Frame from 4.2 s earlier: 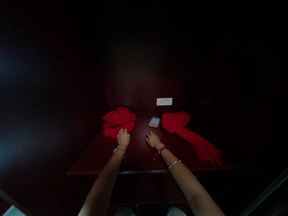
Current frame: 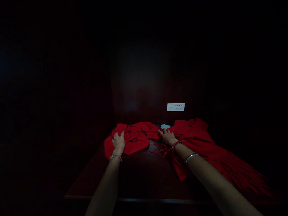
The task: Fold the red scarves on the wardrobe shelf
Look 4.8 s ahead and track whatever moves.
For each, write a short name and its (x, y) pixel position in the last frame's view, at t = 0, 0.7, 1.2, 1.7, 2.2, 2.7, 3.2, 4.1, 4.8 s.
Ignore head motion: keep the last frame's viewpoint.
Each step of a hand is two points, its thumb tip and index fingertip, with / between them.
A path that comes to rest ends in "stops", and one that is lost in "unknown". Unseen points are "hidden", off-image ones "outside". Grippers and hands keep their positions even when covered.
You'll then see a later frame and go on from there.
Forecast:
red fringed scarf: (155, 132) (157, 149) (153, 156) (155, 146) (152, 134) (160, 143) (161, 146) stops
left hand: (124, 137)/(124, 130) (137, 132)/(132, 123) (137, 143)/(140, 144) (149, 146)/(149, 138) (121, 135)/(125, 129) (156, 145)/(157, 136) (156, 142)/(157, 134) (150, 144)/(153, 145) (153, 142)/(155, 142)
right hand: (163, 140)/(159, 131) (170, 122)/(165, 120) (168, 141)/(162, 139) (169, 144)/(166, 134) (173, 132)/(168, 131) (168, 136)/(165, 136) (168, 142)/(166, 140) (168, 144)/(166, 141) (166, 141)/(165, 142)

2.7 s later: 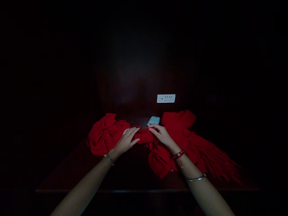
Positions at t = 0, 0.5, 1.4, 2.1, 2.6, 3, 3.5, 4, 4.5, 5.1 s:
red fringed scarf: (142, 137) (142, 139) (141, 141) (141, 140) (138, 138) (139, 141) (141, 142) (139, 138) (138, 141) (143, 140)
left hand: (138, 139)/(140, 130) (138, 135)/(140, 127) (132, 138)/(135, 139) (134, 136)/(136, 136) (126, 132)/(128, 122) (135, 135)/(138, 132) (140, 138)/(141, 128) (129, 127)/(131, 128) (116, 123)/(113, 118) (142, 122)/(142, 124)
right hand: (149, 129)/(147, 129) (148, 136)/(147, 133) (150, 137)/(148, 134) (148, 135)/(147, 135) (148, 135)/(147, 137) (147, 134)/(145, 133) (149, 131)/(145, 131) (153, 135)/(150, 134) (157, 126)/(154, 126) (151, 131)/(149, 125)

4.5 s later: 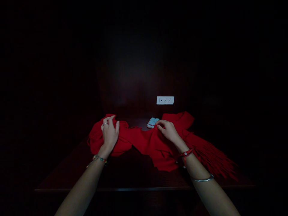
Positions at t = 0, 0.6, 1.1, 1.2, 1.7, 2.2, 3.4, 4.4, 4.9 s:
red fringed scarf: (140, 140) (145, 139) (140, 139) (141, 139) (143, 137) (147, 143) (134, 141) (159, 141) (155, 142)
left hand: (118, 122)/(115, 117) (143, 122)/(143, 124) (133, 120)/(133, 122) (133, 119)/(132, 122) (130, 121)/(130, 121) (148, 129)/(148, 131) (119, 117)/(118, 113) (123, 122)/(119, 124) (127, 114)/(125, 116)
right hand: (158, 126)/(155, 126) (152, 130)/(150, 125) (147, 140)/(147, 135) (150, 140)/(150, 140) (163, 123)/(162, 124) (158, 130)/(157, 128) unknown

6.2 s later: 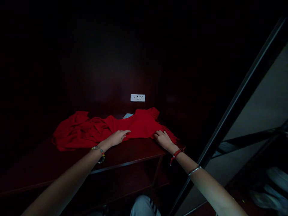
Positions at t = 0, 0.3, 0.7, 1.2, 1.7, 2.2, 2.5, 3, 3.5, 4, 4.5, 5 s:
red fringed scarf: (119, 128) (116, 129) (119, 130) (119, 130) (118, 129) (119, 128) (119, 130) (122, 129) (124, 139) (117, 139) (117, 141) (115, 142)
left hand: (125, 136)/(131, 133) (125, 132)/(131, 127) (142, 137)/(143, 131) (141, 129)/(141, 131) (141, 131)/(144, 132) (140, 133)/(141, 134) (143, 138)/(139, 132) (111, 132)/(118, 129) (118, 148)/(121, 142) (60, 127)/(69, 125) (106, 131)/(110, 128) (105, 146)/(108, 138)
right hand: (157, 138)/(155, 138) (162, 125)/(159, 125) (163, 122)/(159, 121) (162, 127)/(160, 125) (172, 123)/(169, 124) (154, 132)/(151, 128) (167, 119)/(163, 118) (170, 126)/(169, 126) (155, 144)/(145, 134) (132, 144)/(130, 138) (126, 139)/(126, 132) (131, 138)/(132, 131)

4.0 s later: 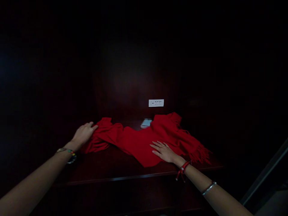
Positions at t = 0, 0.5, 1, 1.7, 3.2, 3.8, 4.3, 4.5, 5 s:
red fringed scarf: (137, 144) (137, 147) (136, 147) (137, 147) (142, 149) (138, 149) (138, 152) stops
left hand: (91, 130)/(98, 129) (127, 136)/(130, 133) (126, 150)/(128, 142) (130, 144)/(134, 139) (148, 140)/(145, 134) (138, 133)/(136, 130) (139, 134)/(139, 130) (140, 138)/(139, 134) (137, 137)/(136, 132)
right hand: (153, 151)/(150, 145) (146, 146)/(146, 138) (151, 145)/(152, 137) (180, 134)/(180, 131) (177, 132)/(176, 127) (154, 123)/(153, 118) (147, 134)/(146, 128) (143, 139)/(142, 135) (145, 139)/(145, 133)

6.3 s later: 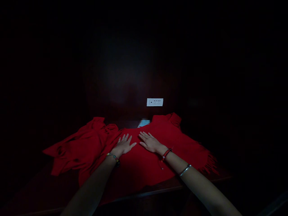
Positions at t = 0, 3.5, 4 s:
left hand: (136, 142)/(131, 136) (145, 149)/(144, 148) (141, 135)/(137, 139)
right hand: (140, 142)/(139, 135) (176, 137)/(171, 136) (190, 129)/(189, 130)

